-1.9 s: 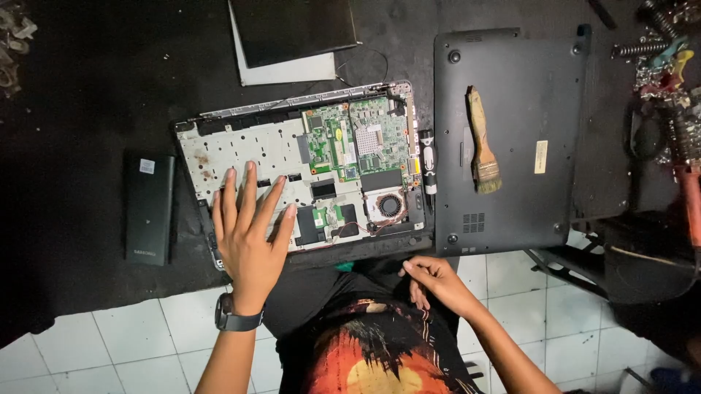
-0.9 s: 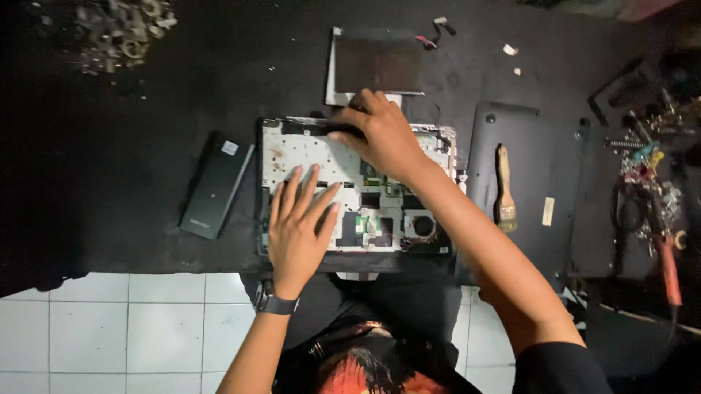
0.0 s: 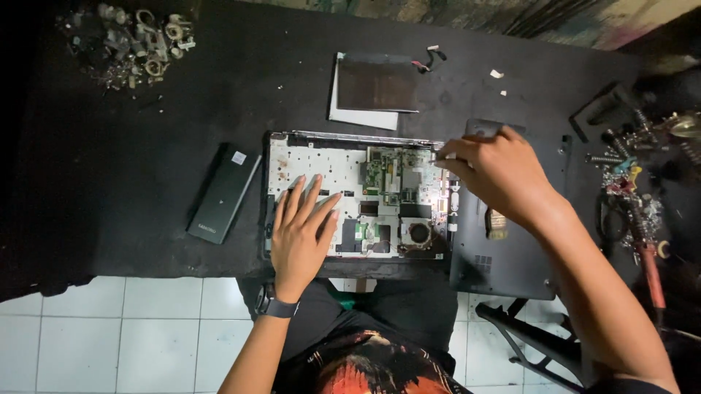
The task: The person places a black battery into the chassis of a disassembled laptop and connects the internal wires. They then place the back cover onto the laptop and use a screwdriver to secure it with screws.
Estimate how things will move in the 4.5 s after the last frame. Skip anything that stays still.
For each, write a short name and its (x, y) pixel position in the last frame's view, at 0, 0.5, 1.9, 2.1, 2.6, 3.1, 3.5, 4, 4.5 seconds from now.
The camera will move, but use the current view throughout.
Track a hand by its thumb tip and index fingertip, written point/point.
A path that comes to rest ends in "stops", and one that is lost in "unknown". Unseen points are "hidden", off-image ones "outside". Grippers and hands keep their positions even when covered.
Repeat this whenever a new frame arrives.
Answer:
thin black and white antenna wires: hidden hidden (328, 185) (339, 190) (350, 181) stops
left hand: (338, 214)/(339, 197) (337, 214)/(342, 198) (384, 236)/(380, 242) (391, 232)/(387, 239) (369, 223)/(375, 215) stops
right hand: (448, 162)/(446, 158) (488, 190)/(483, 161) (392, 248)/(390, 234) (395, 239)/(394, 232) (414, 205)/(410, 200) stops

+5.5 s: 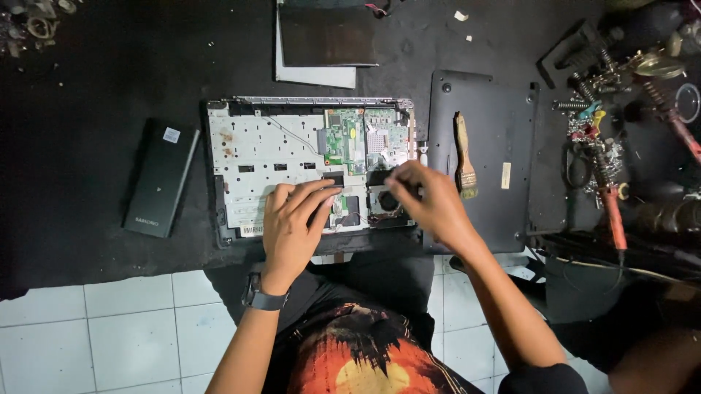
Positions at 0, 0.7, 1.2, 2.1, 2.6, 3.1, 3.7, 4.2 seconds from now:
thin black and white antenna wires: (312, 147) (319, 138) (320, 129) (315, 141) (310, 137) stops
left hand: (331, 197)/(339, 191) (330, 197)/(338, 191) (330, 197)/(338, 191) (365, 176)/(368, 160) (372, 170)/(370, 156) (377, 169)/(375, 159) (376, 169)/(375, 158) (374, 166)/(372, 153)
right hand: (389, 189)/(390, 180) (388, 131)/(386, 125) (393, 134)/(391, 129) (394, 145)/(395, 141) (407, 148)/(396, 151) (410, 149)/(398, 155) (417, 156)/(398, 159) (421, 161)/(395, 157)

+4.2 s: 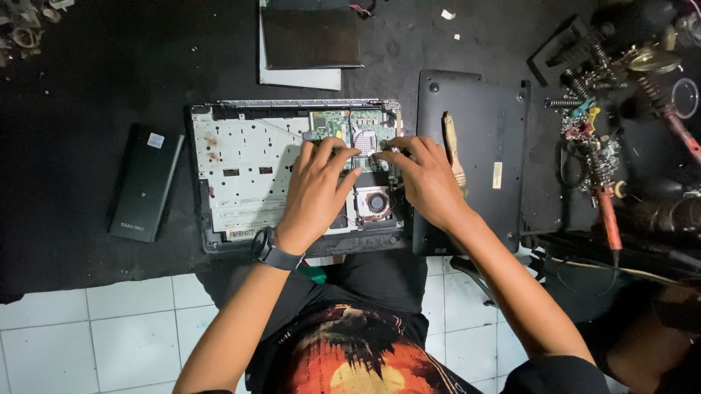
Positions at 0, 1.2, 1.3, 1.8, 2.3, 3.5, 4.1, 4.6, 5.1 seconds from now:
flat black laptop battery: (312, 37) (312, 37) (312, 37) (311, 37) (323, 41) (254, 205) (247, 205) (257, 200) (257, 200)
left hand: (358, 169)/(358, 156) (291, 188)/(280, 162) (291, 187)/(281, 162) (288, 185)/(282, 160) (283, 188)/(275, 162) (226, 280)/(200, 243) (236, 251)/(235, 226) (302, 239)/(291, 191) (305, 239)/(292, 190)
right hand: (408, 163)/(381, 160) (451, 154)/(466, 138) (444, 139)/(457, 123) (328, 45)/outside (332, 51)/(356, 20) (269, 196)/(260, 165) (335, 158)/(340, 149) (326, 170)/(331, 170) (324, 175)/(328, 175)

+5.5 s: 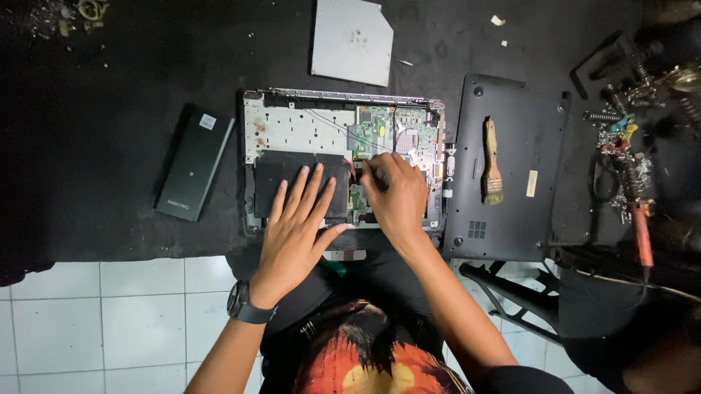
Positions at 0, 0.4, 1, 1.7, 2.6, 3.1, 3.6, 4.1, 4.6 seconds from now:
left hand: (346, 227)/(337, 179) (345, 226)/(337, 179) (345, 225)/(337, 179) (353, 159)/(353, 155) (353, 156)/(352, 153) (347, 156)/(350, 154) (339, 160)/(348, 151) (350, 157)/(351, 153) (336, 210)/(332, 166)
right hand: (366, 166)/(369, 168) (368, 164)/(369, 170) (366, 165)/(368, 168) (377, 157)/(375, 155) (380, 154)/(377, 158) (380, 154)/(377, 160) (379, 154)/(377, 159) (380, 157)/(375, 159) (407, 292)/(398, 296)

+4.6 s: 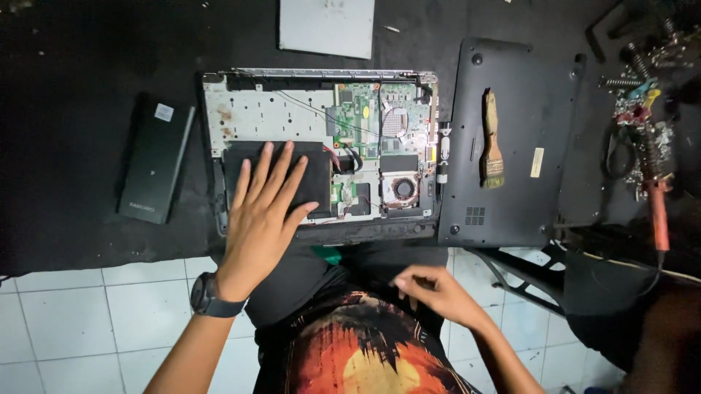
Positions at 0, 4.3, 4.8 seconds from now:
flat black laptop battery: (277, 180) (293, 182) (293, 182)
right hand: (399, 285)/(390, 288) (417, 250)/(399, 270) (418, 265)/(400, 279)

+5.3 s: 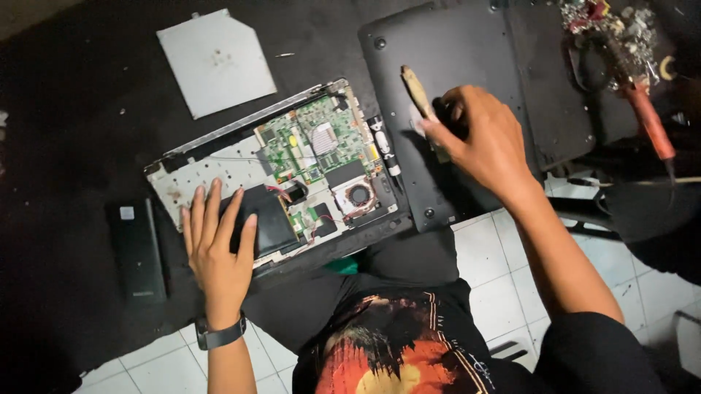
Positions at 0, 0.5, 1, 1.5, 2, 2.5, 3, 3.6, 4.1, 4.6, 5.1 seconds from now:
wooden-handled paintbrush: (425, 112) (380, 141) (342, 142) (368, 100) (383, 151) (426, 222) (386, 248) (327, 209) (399, 181) (455, 95) (427, 112)
left hand: (253, 214)/(243, 191) (253, 215)/(241, 192) (250, 217)/(240, 194) (249, 220)/(239, 194) (250, 217)/(240, 193) (251, 214)/(239, 193) (250, 216)/(239, 195) (247, 217)/(237, 195) (248, 219)/(232, 192) (245, 226)/(229, 193) (242, 225)/(227, 195)
right hand: (422, 131)/(446, 108) (360, 165)/(369, 141) (336, 165)/(333, 149) (363, 118)/(356, 112) (389, 168)/(381, 158) (402, 220)/(412, 218) (361, 250)/(368, 250) (308, 215)/(314, 219) (383, 182)/(395, 177) (437, 107)/(458, 96) (370, 214)/(361, 220)

